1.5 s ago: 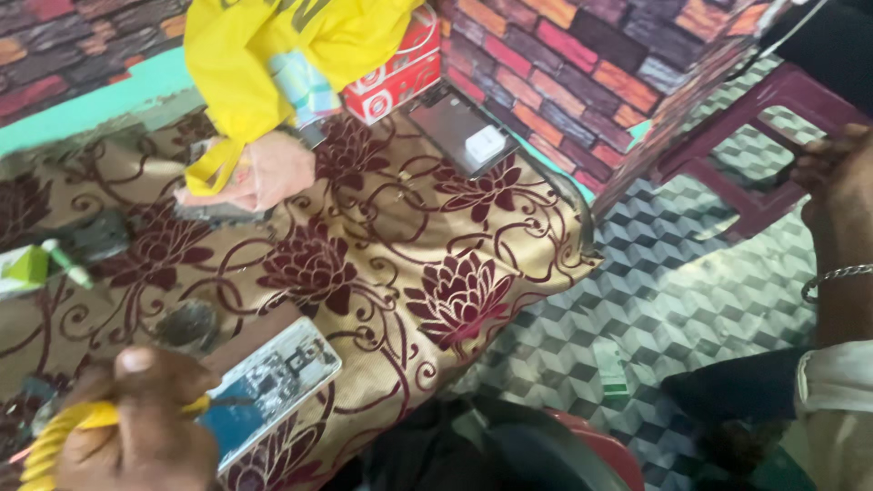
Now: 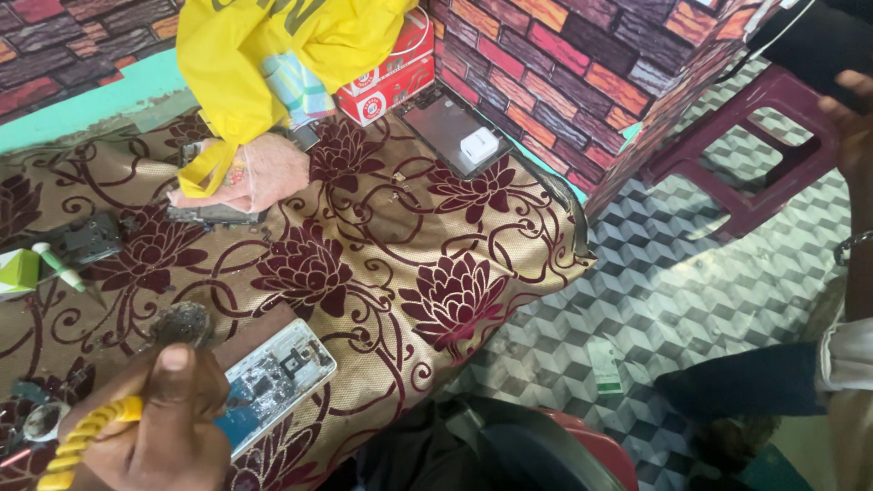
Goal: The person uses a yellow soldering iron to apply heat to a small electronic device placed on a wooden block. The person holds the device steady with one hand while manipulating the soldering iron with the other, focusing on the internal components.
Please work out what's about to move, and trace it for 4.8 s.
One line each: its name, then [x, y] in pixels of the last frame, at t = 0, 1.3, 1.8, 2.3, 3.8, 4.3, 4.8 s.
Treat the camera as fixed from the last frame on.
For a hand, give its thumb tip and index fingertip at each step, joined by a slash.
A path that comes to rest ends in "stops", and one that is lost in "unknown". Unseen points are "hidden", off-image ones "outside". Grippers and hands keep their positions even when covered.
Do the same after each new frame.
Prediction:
yellow soldering iron: [153, 406] [145, 417] [137, 426] [137, 436] [171, 435] [219, 419] [293, 401]
left hand: [182, 372]/[179, 355] [163, 363]/[177, 387] [144, 376]/[166, 406] [142, 387]/[174, 396] [174, 391]/[223, 417] [244, 372]/[257, 395] [320, 366]/[295, 387]
right hand: outside/[851, 46] [869, 58]/[841, 37] unknown

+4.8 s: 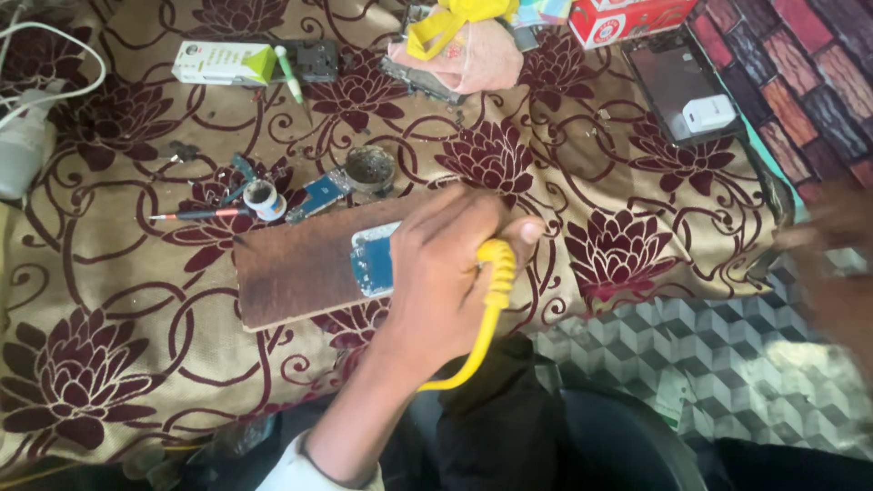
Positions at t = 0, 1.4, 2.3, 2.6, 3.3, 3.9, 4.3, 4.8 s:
yellow soldering iron: [488, 250] [598, 195] [586, 190] [581, 194] [583, 192] stops
left hand: [527, 232]/[496, 238] [413, 283]/[394, 218] [416, 280]/[396, 220] [412, 281]/[397, 220] stops

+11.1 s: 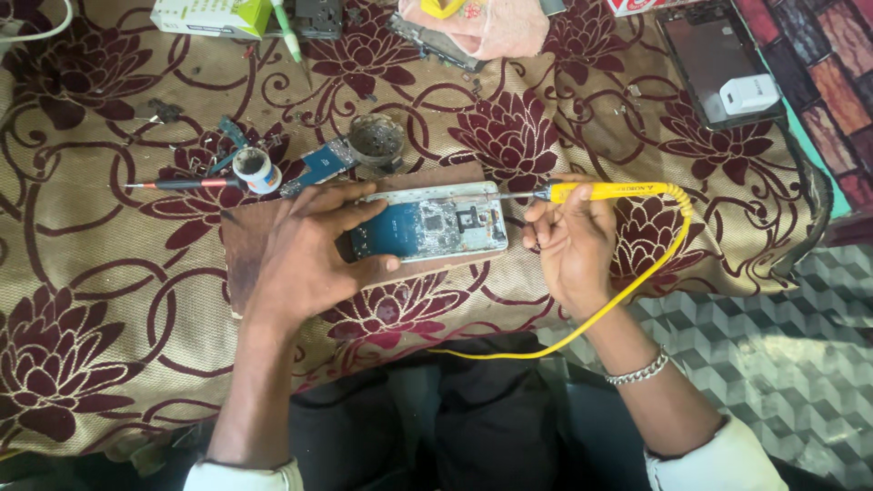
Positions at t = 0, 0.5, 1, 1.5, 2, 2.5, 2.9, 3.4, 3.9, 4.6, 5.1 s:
yellow soldering iron: [574, 192] [572, 191] [576, 192] [571, 187] [571, 184] [578, 186] [577, 183] [577, 182] [576, 181] [574, 177] [562, 179]
left hand: [393, 270]/[379, 203] [392, 270]/[382, 203] [388, 270]/[381, 201] [385, 266]/[378, 197] [385, 262]/[377, 195] [386, 260]/[377, 193] [386, 257]/[377, 190] [387, 254]/[378, 188] [385, 253]/[375, 186] [387, 251]/[379, 188] [385, 258]/[374, 191]
right hand: [592, 187]/[562, 179] [589, 187]/[560, 176] [592, 183]/[563, 182] [587, 180]/[557, 176] [587, 180]/[559, 175] [593, 179]/[563, 174] [593, 178]/[564, 172] [595, 179]/[566, 170] [592, 176]/[564, 167] [585, 174]/[559, 166] [576, 176]/[553, 164]

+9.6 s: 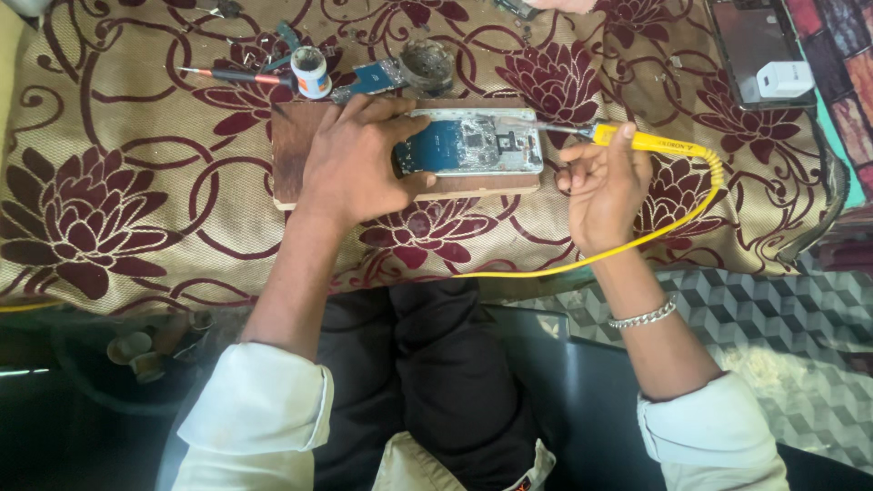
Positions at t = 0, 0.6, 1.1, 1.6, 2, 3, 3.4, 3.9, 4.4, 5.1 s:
right hand: [636, 129]/[605, 141] [632, 128]/[606, 135] [620, 127]/[594, 139] [622, 128]/[600, 138] [626, 130]/[600, 138] [609, 129]/[571, 158] [611, 129]/[569, 161] [614, 130]/[578, 153] [616, 131]/[590, 145] [612, 131]/[580, 152]

